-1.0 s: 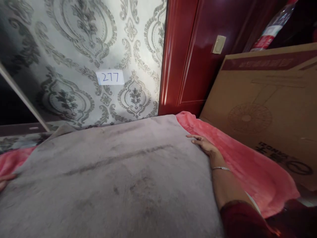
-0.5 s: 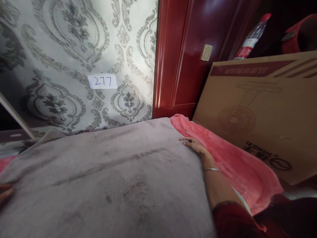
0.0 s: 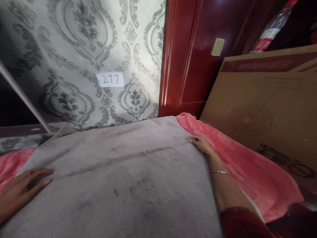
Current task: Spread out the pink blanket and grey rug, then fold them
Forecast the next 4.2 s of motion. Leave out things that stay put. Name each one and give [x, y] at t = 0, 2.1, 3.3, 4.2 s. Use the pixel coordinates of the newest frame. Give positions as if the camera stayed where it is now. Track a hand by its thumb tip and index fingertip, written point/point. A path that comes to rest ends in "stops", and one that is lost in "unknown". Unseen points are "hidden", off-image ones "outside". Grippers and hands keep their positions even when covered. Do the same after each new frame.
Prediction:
grey rug: [124, 180] [138, 182] [124, 187] hidden
left hand: [51, 178]/[55, 177] [26, 179]/[27, 183] [34, 193]/[39, 189] unknown

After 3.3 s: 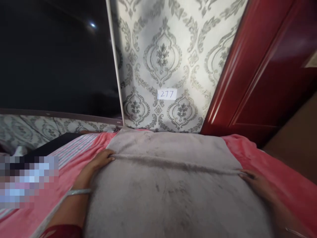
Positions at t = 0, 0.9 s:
left hand: [112, 158]/[114, 157] [46, 130]/[47, 129]
right hand: [240, 172]/[239, 172] outside

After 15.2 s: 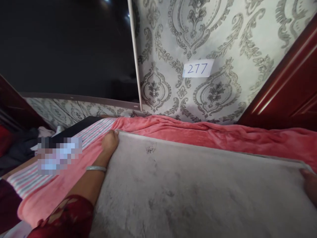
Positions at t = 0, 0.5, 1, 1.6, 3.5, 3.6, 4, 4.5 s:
grey rug: [191, 192] [188, 193] [185, 191] [189, 194] hidden outside [258, 233] [235, 215]

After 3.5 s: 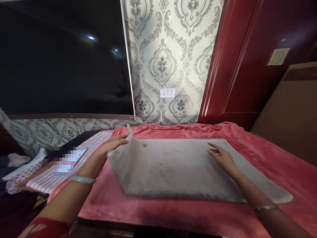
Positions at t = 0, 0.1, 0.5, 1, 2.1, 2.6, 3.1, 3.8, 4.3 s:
grey rug: hidden [189, 169] [201, 164] [196, 166] [197, 168] [197, 167] [200, 167] [200, 165] [199, 164]
right hand: [209, 150]/[208, 144] [193, 147]/[191, 142] [183, 158]/[180, 154] [176, 159]/[173, 146] [185, 157]/[181, 146] [191, 170]/[190, 155] [194, 173]/[190, 157] [197, 179]/[192, 162] [186, 155]/[186, 147]

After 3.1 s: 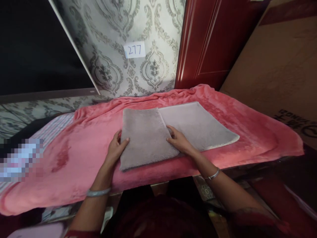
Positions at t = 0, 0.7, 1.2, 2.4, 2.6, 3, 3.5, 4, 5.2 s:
left hand: [128, 137]/[121, 129] [121, 172]/[127, 153] [119, 168]/[130, 152] [156, 166]/[165, 151] [155, 170]/[164, 155] [144, 122]/[145, 116] [144, 125]/[145, 118] [146, 123]/[146, 118] [145, 121]/[148, 113]
right hand: [166, 140]/[163, 126] [169, 144]/[165, 130] [160, 125]/[160, 118] [162, 128]/[161, 118] [162, 127]/[158, 118] [142, 134]/[143, 122] [144, 137]/[144, 125] [151, 170]/[140, 156] [143, 128]/[139, 115]

